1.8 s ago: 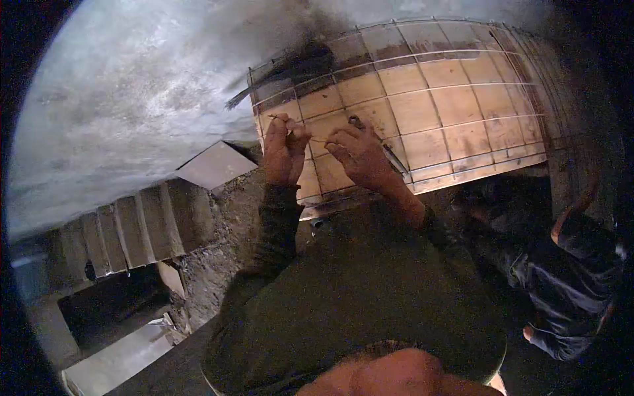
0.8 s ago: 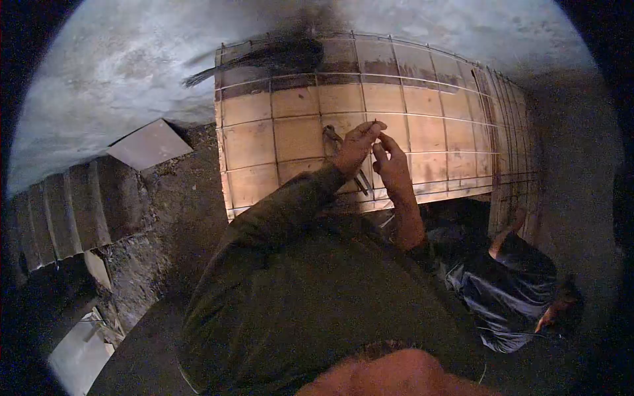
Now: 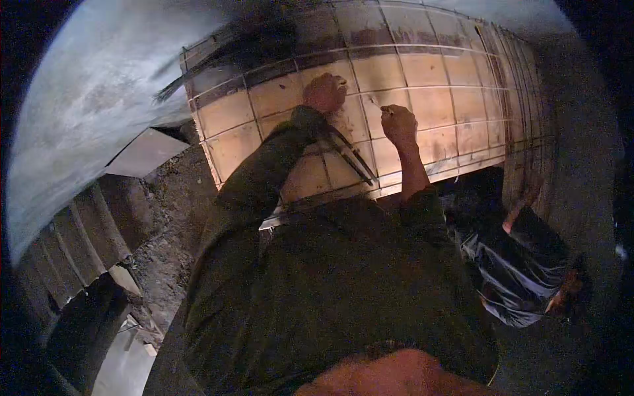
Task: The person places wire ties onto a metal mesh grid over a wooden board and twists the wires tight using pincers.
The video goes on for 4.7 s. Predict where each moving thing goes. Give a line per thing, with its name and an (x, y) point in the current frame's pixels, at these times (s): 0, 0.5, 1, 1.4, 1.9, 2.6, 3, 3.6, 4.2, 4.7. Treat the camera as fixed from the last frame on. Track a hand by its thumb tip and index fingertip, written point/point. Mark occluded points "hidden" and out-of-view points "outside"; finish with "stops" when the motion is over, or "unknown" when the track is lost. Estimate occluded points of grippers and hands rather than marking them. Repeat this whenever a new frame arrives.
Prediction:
thin tie wire: (371, 101) (367, 100) (360, 94) (357, 95) (359, 93) (356, 87) (360, 91) (362, 92) (366, 92) (368, 92)
left hand: (345, 85)/(340, 81) (346, 89)/(345, 82) (347, 87)/(348, 82) (349, 90)/(351, 84) (351, 88)/(356, 82) (357, 88)/(353, 79) (356, 95)/(356, 90) stops
right hand: (384, 111)/(384, 111) (378, 106)/(382, 109) (368, 97)/(370, 102) (366, 95)/(366, 101) (365, 95)/(369, 99) (357, 94)/(362, 90) (361, 94)/(366, 93) (367, 98)/(366, 90) (364, 102)/(377, 104) (332, 186)/(338, 141)

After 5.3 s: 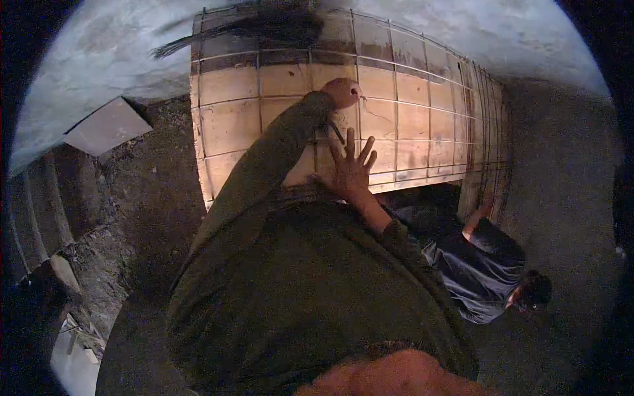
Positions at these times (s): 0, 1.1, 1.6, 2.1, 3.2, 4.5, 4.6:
metal pincers: (336, 135) (336, 135) (336, 135) (336, 135) (334, 137) (388, 96) (389, 96)
thin tie wire: (365, 103) (380, 119) (380, 119) (380, 119) (380, 119) (375, 107) (376, 107)
left hand: (358, 99)/(357, 97) (349, 250)/(342, 229) (364, 255)/(356, 224) (350, 172)/(332, 130) (307, 140)/(300, 131) (388, 113)/(390, 115) (391, 113)/(389, 115)
right hand: (318, 174)/(333, 137) (330, 247)/(320, 226) (330, 259)/(326, 243) (337, 237)/(347, 189) (336, 156)/(348, 129) (396, 94)/(378, 86) (401, 96)/(380, 88)

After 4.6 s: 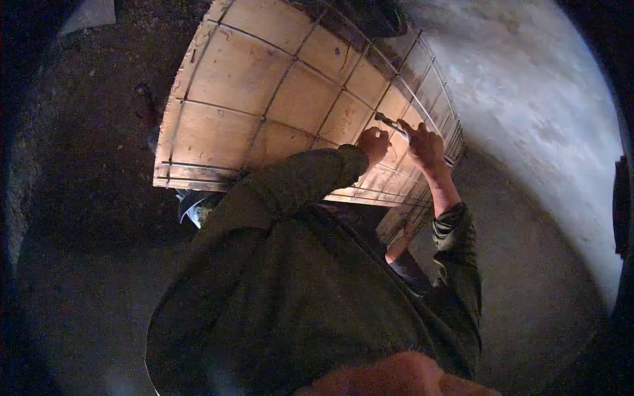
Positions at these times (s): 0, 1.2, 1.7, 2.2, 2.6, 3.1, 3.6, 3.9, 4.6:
metal pincers: (404, 131) (409, 131) (413, 126) (412, 132) (413, 132) (410, 141) (413, 133) (408, 143) (413, 134)
left hand: (386, 137)/(383, 137) (407, 130)/(410, 120) (412, 129)/(413, 116) (412, 130)/(417, 117) (412, 134)/(416, 122) (412, 137)/(411, 132) (412, 129)/(412, 125) stops
right hand: (415, 138)/(402, 119) (401, 148)/(411, 144) (417, 133)/(425, 121) (419, 131)/(424, 113) (419, 139)/(428, 129) (414, 139)/(420, 147) (421, 141)/(425, 129) (418, 149)/(420, 155) (420, 142)/(425, 132)

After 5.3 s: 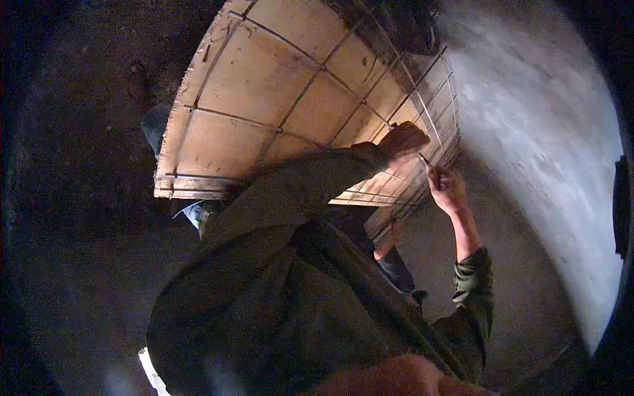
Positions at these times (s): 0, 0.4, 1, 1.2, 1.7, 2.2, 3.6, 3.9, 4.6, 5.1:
metal pincers: (419, 155) (417, 159) (412, 162) (416, 162) (395, 177) (346, 166) (308, 145) (343, 188) (338, 198) (338, 198)
thin tie wire: hidden hidden hidden hidden hidden (383, 172) (399, 202) (383, 218) (349, 250) (373, 236)
left hand: (417, 149)/(417, 144) (414, 153)/(418, 147) (401, 164)/(423, 153) (407, 157)/(414, 148) (396, 173)/(397, 167) (362, 174)/(365, 170) (399, 210)/(397, 200) (356, 213)/(359, 201) (348, 251)/(347, 245) (375, 234)/(372, 227)
right hand: (426, 170)/(436, 160) (420, 173)/(438, 164) (423, 176)/(419, 188) (419, 180)/(428, 177) (408, 198)/(399, 202) (364, 206)/(367, 196) (316, 201)/(334, 188) (338, 248)/(371, 244) (338, 259)/(344, 255) (370, 245)/(372, 240)

